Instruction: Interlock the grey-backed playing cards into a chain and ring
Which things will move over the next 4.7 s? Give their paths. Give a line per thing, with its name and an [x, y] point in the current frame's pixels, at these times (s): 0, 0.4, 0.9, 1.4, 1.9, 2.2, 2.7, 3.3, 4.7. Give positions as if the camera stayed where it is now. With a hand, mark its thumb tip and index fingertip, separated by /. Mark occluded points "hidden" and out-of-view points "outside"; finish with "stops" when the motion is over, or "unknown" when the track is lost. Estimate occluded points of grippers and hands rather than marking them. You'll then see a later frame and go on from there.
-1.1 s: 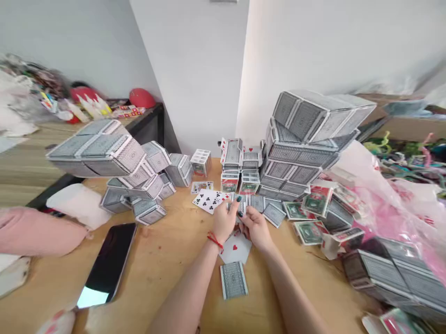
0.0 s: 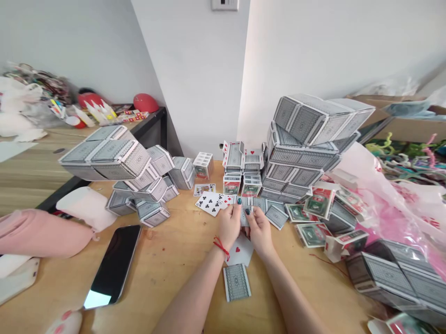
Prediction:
folded grey-backed playing card: [245, 213] [246, 214] [250, 210] [251, 208] [252, 207] [251, 206] [251, 206] hidden [252, 206]
grey-backed playing card: [227, 200] [227, 200] [227, 200] [227, 200] [227, 200] [228, 201] [228, 202] [243, 208] [269, 211]
left hand: [239, 205]/[238, 219] [243, 206]/[238, 223] [248, 211]/[248, 210] [239, 206]/[238, 201] [224, 209]/[223, 192] [225, 206]/[224, 191] [224, 200]/[225, 195] [227, 201]/[231, 211] [251, 217]/[251, 202]
right hand: [248, 211]/[247, 215] [251, 212]/[249, 213] [258, 210]/[256, 206] [259, 207]/[255, 210] [259, 208]/[264, 200] [256, 210]/[253, 207] [251, 211]/[248, 209] [246, 212]/[244, 212] [275, 212]/[281, 205]

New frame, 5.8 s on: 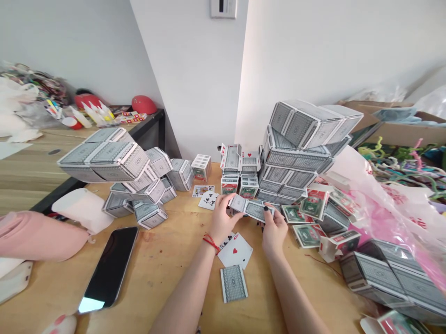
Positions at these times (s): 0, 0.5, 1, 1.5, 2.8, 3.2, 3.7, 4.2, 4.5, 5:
folded grey-backed playing card: [239, 204] [238, 202] [240, 201] [240, 199] [241, 199] [242, 200] [226, 214] [227, 212] stops
grey-backed playing card: [258, 211] [257, 210] [256, 209] [259, 209] [259, 209] [260, 210] [241, 214] stops
left hand: [243, 212]/[237, 195] [241, 212]/[235, 195] [240, 210]/[237, 195] [240, 210]/[236, 195] [240, 212]/[242, 206] [241, 214]/[244, 207] [223, 204]/[225, 197] [227, 205]/[228, 203] stops
right hand: [267, 209]/[265, 204] [268, 208]/[264, 203] [264, 207]/[265, 204] [260, 208]/[265, 204] [261, 209]/[266, 205] [261, 209]/[267, 205] [244, 217]/[248, 207] [244, 216]/[248, 208] [245, 216]/[248, 210] [243, 220]/[249, 210]

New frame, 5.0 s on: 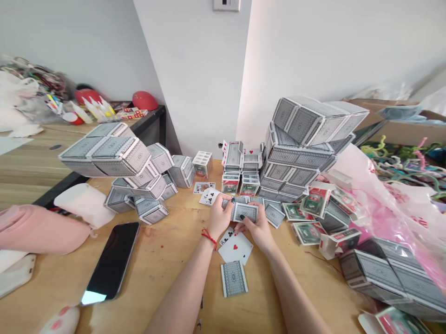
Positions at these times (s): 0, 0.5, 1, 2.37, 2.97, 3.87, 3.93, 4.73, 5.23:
folded grey-backed playing card: [231, 211] hidden hidden [221, 204] [229, 202] [223, 201] [224, 201] [233, 207] [229, 206]
grey-backed playing card: [245, 213] [245, 214] [246, 214] [236, 203] [240, 198] [236, 197] [236, 197] [245, 207] [240, 207]
folded grey-backed playing card: [275, 216] [275, 216] [275, 216] [262, 214] [249, 212] [250, 209] [251, 209] [259, 213] [250, 217]
left hand: [231, 203]/[231, 201] [234, 204]/[234, 203] [235, 205]/[236, 204] [210, 194]/[218, 193] [224, 199]/[223, 193] [219, 195]/[219, 194] [219, 196]/[220, 194] [231, 199]/[233, 198] [226, 197]/[230, 195]
right hand: [243, 217]/[249, 207] [241, 219]/[248, 209] [241, 220]/[247, 209] [259, 214]/[266, 200] [242, 214]/[259, 200] [244, 213]/[254, 201] [244, 213]/[254, 201] [256, 209]/[265, 201] [250, 209]/[249, 201]

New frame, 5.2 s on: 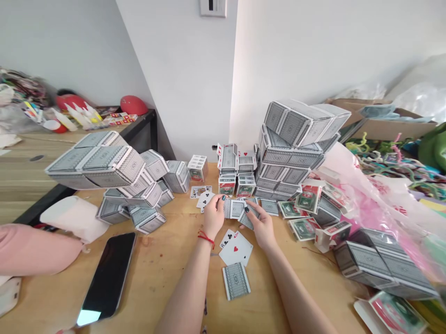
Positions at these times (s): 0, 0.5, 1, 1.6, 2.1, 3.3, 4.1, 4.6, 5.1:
folded grey-backed playing card: [227, 209] [225, 211] [225, 212] [226, 212] [226, 213] hidden [226, 199] stops
folded grey-backed playing card: [248, 218] [247, 220] [247, 221] [247, 221] [248, 222] [246, 222] [243, 210] [227, 217] [226, 215]
ace of hearts card: [236, 249] [236, 249] [236, 249] [236, 249] [236, 249] [236, 249] [236, 249] [232, 242] [236, 235]
left hand: [224, 200]/[228, 197] [223, 200]/[226, 199] [224, 201]/[227, 199] [225, 201]/[228, 200] [227, 202]/[230, 200] [237, 210]/[242, 211] [230, 203]/[225, 192] [225, 196]/[225, 193] [225, 197]/[225, 195]
right hand: [248, 210]/[246, 203] [248, 210]/[244, 207] [247, 210]/[243, 208] [247, 210]/[243, 209] [247, 211]/[244, 210] [250, 211]/[247, 215] [232, 240]/[232, 228] [232, 248]/[235, 227] [232, 234]/[240, 229]

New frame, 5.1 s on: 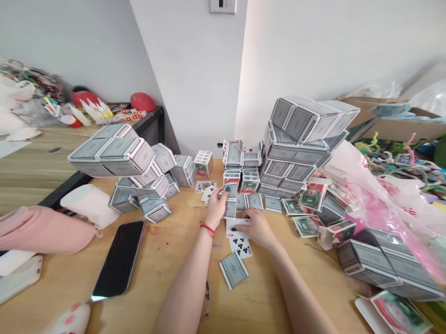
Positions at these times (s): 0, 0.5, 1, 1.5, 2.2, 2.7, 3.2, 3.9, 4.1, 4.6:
folded grey-backed playing card: [230, 191] [227, 192] [237, 196] [238, 195] [238, 196] [238, 195] [237, 196] [237, 197] [237, 198] [230, 203]
folded grey-backed playing card: [229, 209] [224, 209] [231, 213] [231, 213] [231, 213] [231, 213] [230, 213] [229, 214] [228, 214] [221, 222]
ace of hearts card: [238, 228] [246, 208] [255, 205] [256, 203] [257, 203] [258, 203] [258, 205] [254, 207] [254, 208] [248, 211]
left hand: [229, 191]/[229, 190] [229, 191]/[232, 193] [234, 198]/[235, 193] [234, 198]/[235, 194] [234, 199]/[236, 193] [234, 199]/[235, 193] [232, 200]/[234, 193] [232, 199]/[233, 194] [231, 199]/[232, 194] [232, 201]/[234, 200]
right hand: [235, 227]/[243, 223] [253, 208]/[256, 207] [262, 202]/[260, 206] [255, 206]/[262, 198] [254, 207]/[261, 198] [254, 208]/[262, 197] [254, 209]/[260, 199] [250, 212]/[254, 201] [250, 213]/[252, 201] [246, 218]/[246, 202]

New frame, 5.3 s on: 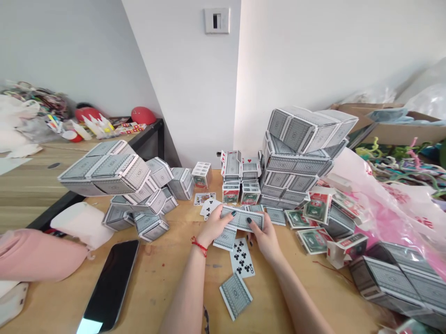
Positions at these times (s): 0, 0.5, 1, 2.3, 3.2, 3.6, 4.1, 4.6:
folded grey-backed playing card: [230, 217] [232, 216] [236, 216] [237, 217] [209, 202] [200, 204] [197, 204] [195, 207]
folded grey-backed playing card: [225, 238] [227, 240] [233, 241] [234, 241] [223, 219] [217, 214] stops
ace of hearts card: [249, 221] [249, 220] [247, 219] [247, 219] [246, 218] [240, 221] [240, 221] [235, 226]
left hand: [235, 215]/[235, 210] [239, 220]/[236, 209] [243, 219]/[241, 209] [242, 220]/[240, 210] [217, 202]/[209, 198] [206, 201]/[195, 203] [204, 201]/[192, 204] [203, 202]/[191, 206]
right hand: [251, 220]/[253, 217] [252, 219]/[254, 218] [251, 218]/[252, 220] [251, 216]/[251, 221] [252, 220]/[255, 223] [247, 223]/[250, 225] [247, 223]/[249, 224] [241, 227]/[243, 228]

